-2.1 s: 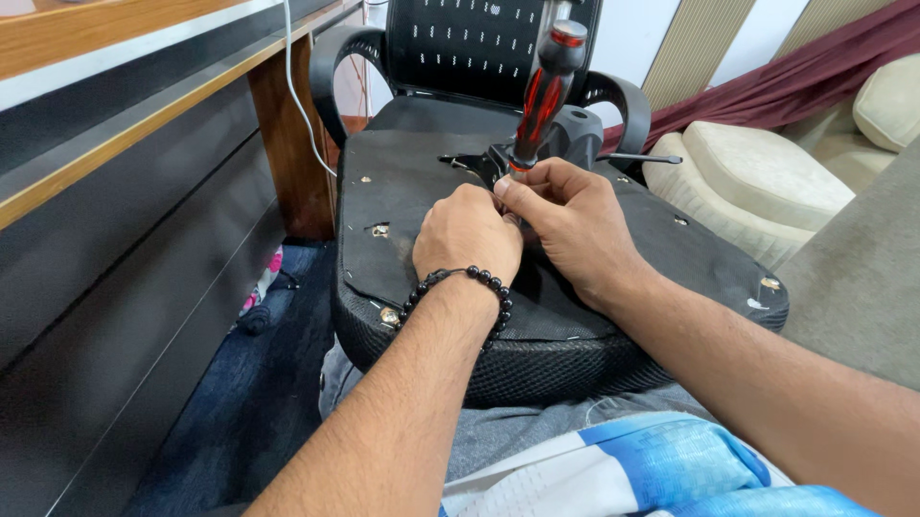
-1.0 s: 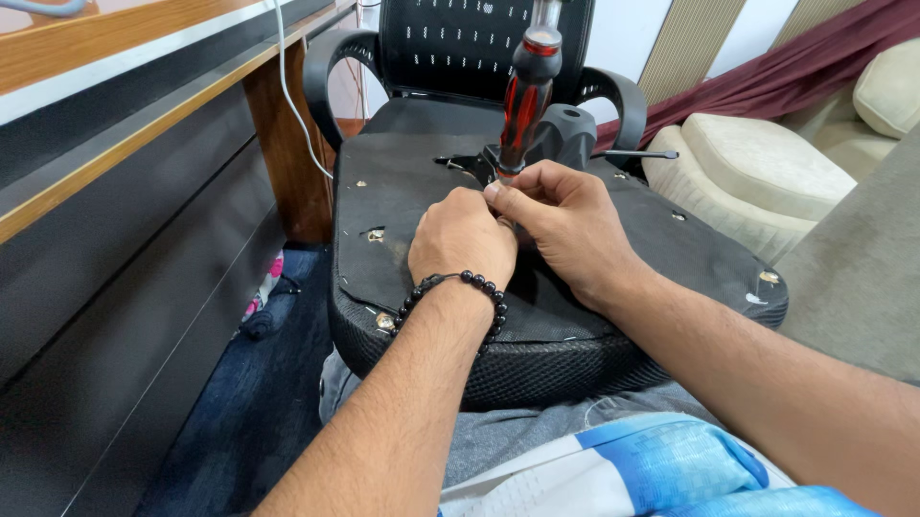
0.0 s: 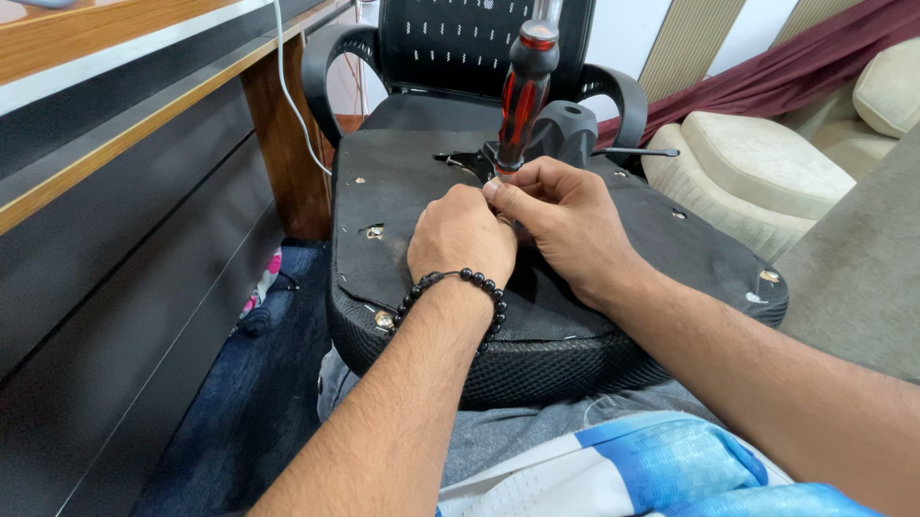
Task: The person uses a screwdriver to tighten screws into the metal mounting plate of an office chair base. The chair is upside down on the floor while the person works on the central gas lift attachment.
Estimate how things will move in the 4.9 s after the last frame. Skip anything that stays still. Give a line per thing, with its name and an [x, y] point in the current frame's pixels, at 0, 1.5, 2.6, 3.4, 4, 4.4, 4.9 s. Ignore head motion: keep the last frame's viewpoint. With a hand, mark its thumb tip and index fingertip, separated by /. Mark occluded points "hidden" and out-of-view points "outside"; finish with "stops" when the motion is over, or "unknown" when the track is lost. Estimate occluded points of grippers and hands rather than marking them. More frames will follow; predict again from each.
red and black screwdriver: [517, 126] [538, 120] [513, 114] [534, 114] [551, 125] [516, 121] [536, 115]
right hand: [494, 189]/[496, 198] [503, 176]/[491, 192] [504, 177]/[493, 179] [504, 180]/[504, 182] [512, 178]/[500, 175] [502, 184]/[513, 166] [507, 172]/[500, 173]

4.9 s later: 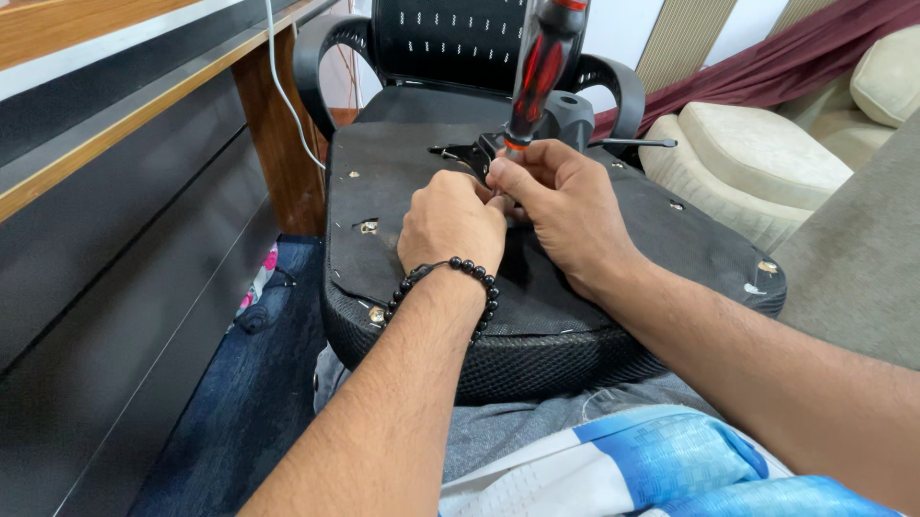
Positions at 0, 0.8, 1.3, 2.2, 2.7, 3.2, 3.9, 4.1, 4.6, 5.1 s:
red and black screwdriver: [529, 106] [538, 112] [530, 116] [524, 112] [555, 112] [574, 138] [559, 126] [549, 124] [555, 115] [555, 112]
left hand: [505, 200]/[488, 205] [510, 198]/[497, 202] [501, 201]/[488, 213] [505, 199]/[495, 203] [508, 200]/[499, 206] [511, 199]/[512, 194] [514, 202]/[504, 202] [509, 204]/[501, 204] stops
right hand: [500, 165]/[493, 167] [504, 162]/[512, 173] [496, 174]/[504, 166] [498, 164]/[508, 160] [523, 139]/[524, 145] [533, 148]/[554, 132] [529, 147]/[530, 134] [542, 150]/[555, 116] [546, 141]/[553, 119] [544, 141]/[548, 115]

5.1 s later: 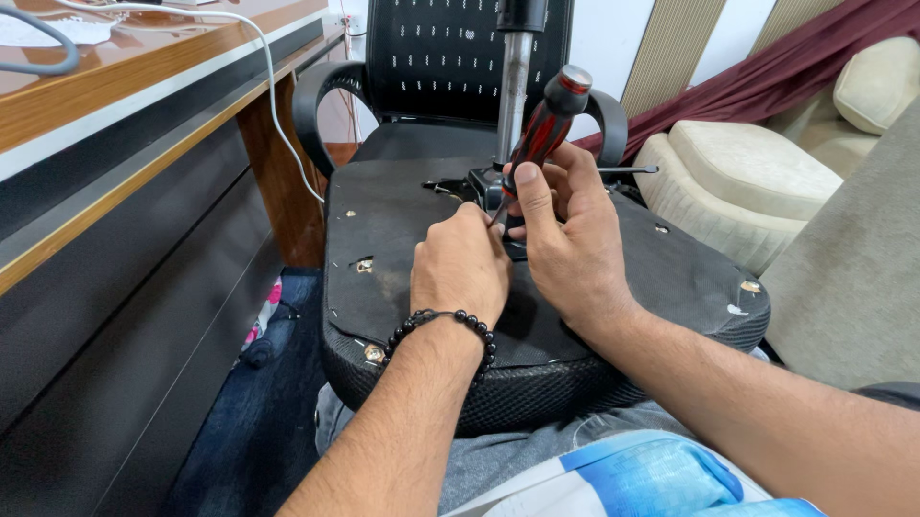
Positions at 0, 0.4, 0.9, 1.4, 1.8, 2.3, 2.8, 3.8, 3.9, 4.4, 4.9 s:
red and black screwdriver: [535, 148] [540, 156] [536, 154] [534, 155] [537, 151] [518, 151] [521, 146] [532, 168] [542, 170] [519, 152] [466, 146]
right hand: [526, 176]/[530, 150] [539, 168]/[533, 152] [533, 170]/[536, 148] [522, 172]/[544, 151] [520, 168]/[531, 159] [521, 176]/[521, 149] [522, 158]/[523, 135] [494, 180]/[498, 180] [497, 182]/[500, 173] [489, 206]/[473, 192] [466, 201]/[456, 206]

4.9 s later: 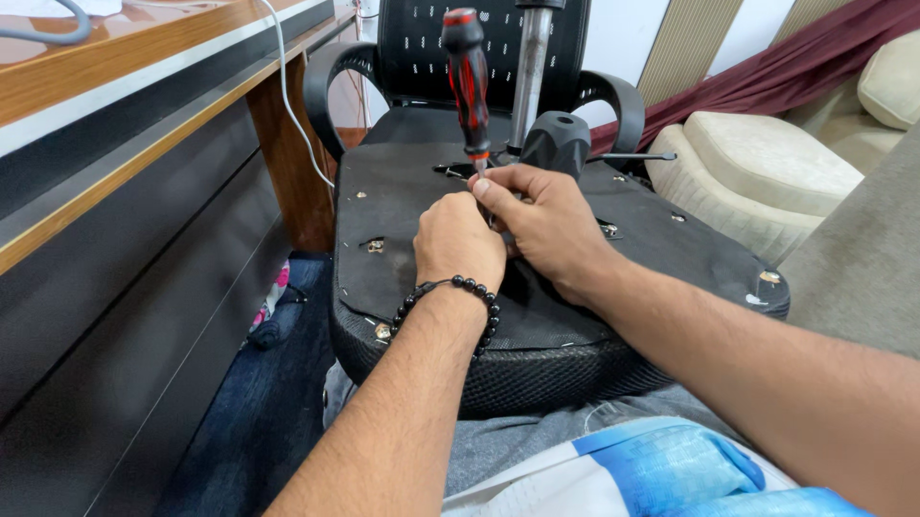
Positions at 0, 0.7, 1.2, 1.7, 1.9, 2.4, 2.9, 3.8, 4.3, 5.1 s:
red and black screwdriver: [476, 126] [491, 120] [494, 127] [477, 128] [482, 127] [507, 125] [500, 127] [518, 131] [537, 135] [511, 129]
left hand: [499, 228]/[486, 219] [497, 225]/[488, 217] [493, 227]/[484, 223] [503, 229]/[490, 225] [499, 219]/[484, 221] [494, 216]/[494, 217] [503, 205]/[494, 223] [503, 207]/[496, 224] [505, 213]/[499, 220] [501, 206]/[496, 220]
right hand: [475, 182]/[464, 187] [492, 180]/[473, 175] [480, 188]/[487, 187] [486, 189]/[467, 179] [480, 190]/[465, 184] [490, 181]/[485, 185] [486, 184]/[483, 190] [492, 186]/[479, 183] [500, 184]/[493, 178] [489, 183]/[492, 194]

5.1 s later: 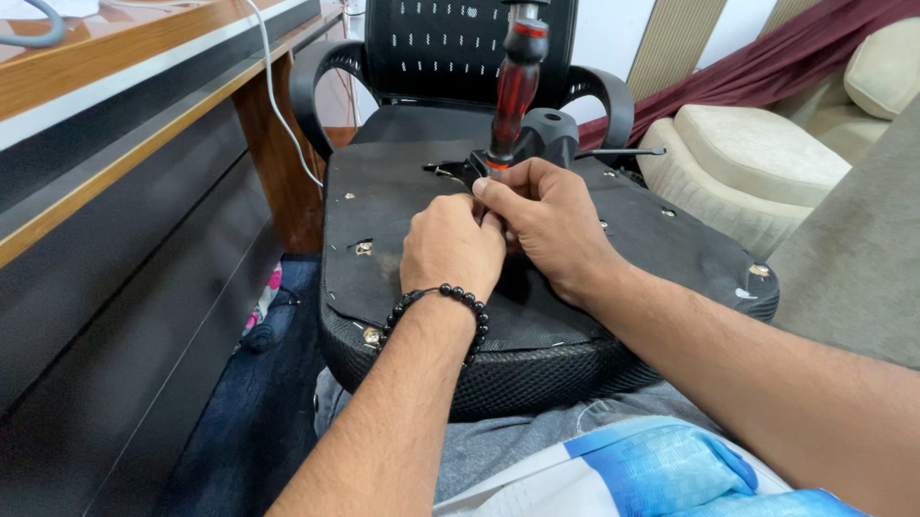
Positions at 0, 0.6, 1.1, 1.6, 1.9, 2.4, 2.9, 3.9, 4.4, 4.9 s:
red and black screwdriver: [506, 129] [511, 130] [511, 126] [504, 134] [518, 131] [531, 131] [518, 130] [524, 128] [504, 128] [533, 131]
left hand: [497, 207]/[492, 221] [498, 208]/[492, 222] [494, 222]/[488, 220] [480, 229]/[481, 217] [488, 233]/[482, 220] [491, 227]/[489, 220] [497, 224]/[489, 223] stops
right hand: [484, 185]/[488, 195] [486, 186]/[487, 195] [488, 182]/[484, 196] [483, 179]/[480, 207] [500, 154]/[500, 163] [526, 147]/[505, 148] [505, 154]/[494, 146] [496, 163]/[498, 161] [502, 163]/[483, 154] [517, 146]/[518, 151]

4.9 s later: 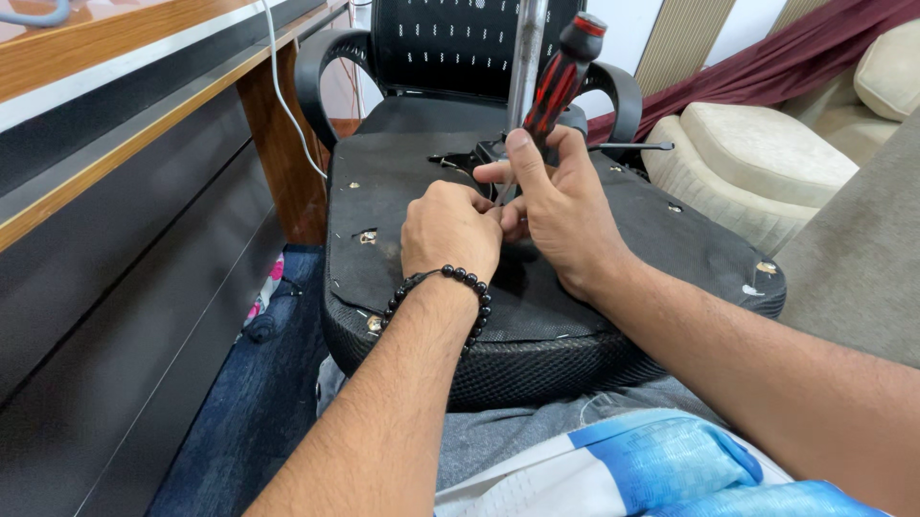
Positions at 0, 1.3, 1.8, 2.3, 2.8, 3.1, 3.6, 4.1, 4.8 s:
red and black screwdriver: [539, 121] [528, 118] [544, 126] [541, 121] [516, 118] [547, 116] [546, 118] [553, 129] [529, 127]
right hand: [523, 135]/[523, 141] [521, 154]/[530, 138] [516, 147]/[541, 148] [528, 142]/[541, 139] [517, 146]/[501, 136] [531, 138]/[532, 135] [536, 135]/[518, 128] [515, 143]/[512, 148] [505, 154]/[533, 138]

